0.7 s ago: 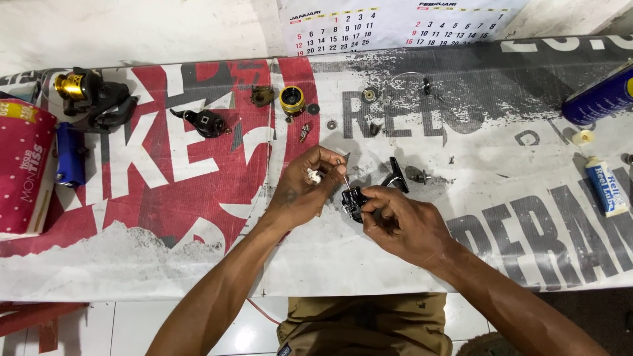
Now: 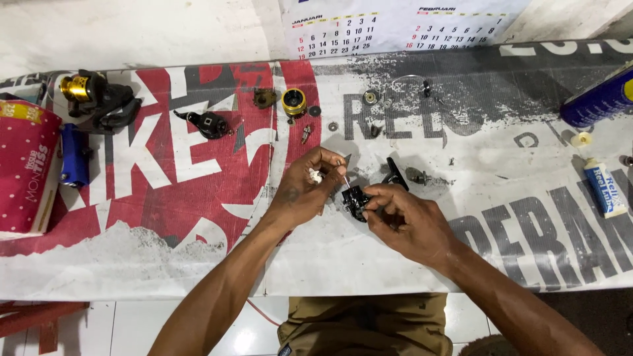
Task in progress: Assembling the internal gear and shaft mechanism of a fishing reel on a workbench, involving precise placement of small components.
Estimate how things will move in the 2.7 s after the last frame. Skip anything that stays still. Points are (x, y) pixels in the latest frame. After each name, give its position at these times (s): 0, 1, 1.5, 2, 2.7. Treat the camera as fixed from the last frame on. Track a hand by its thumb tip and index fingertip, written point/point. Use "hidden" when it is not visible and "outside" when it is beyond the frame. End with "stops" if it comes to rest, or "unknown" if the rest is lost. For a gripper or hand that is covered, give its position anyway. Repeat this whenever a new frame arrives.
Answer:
right hand: (370, 215)/(370, 188) (369, 213)/(359, 220) (381, 215)/(364, 214) (405, 220)/(394, 214) (405, 220)/(391, 207)

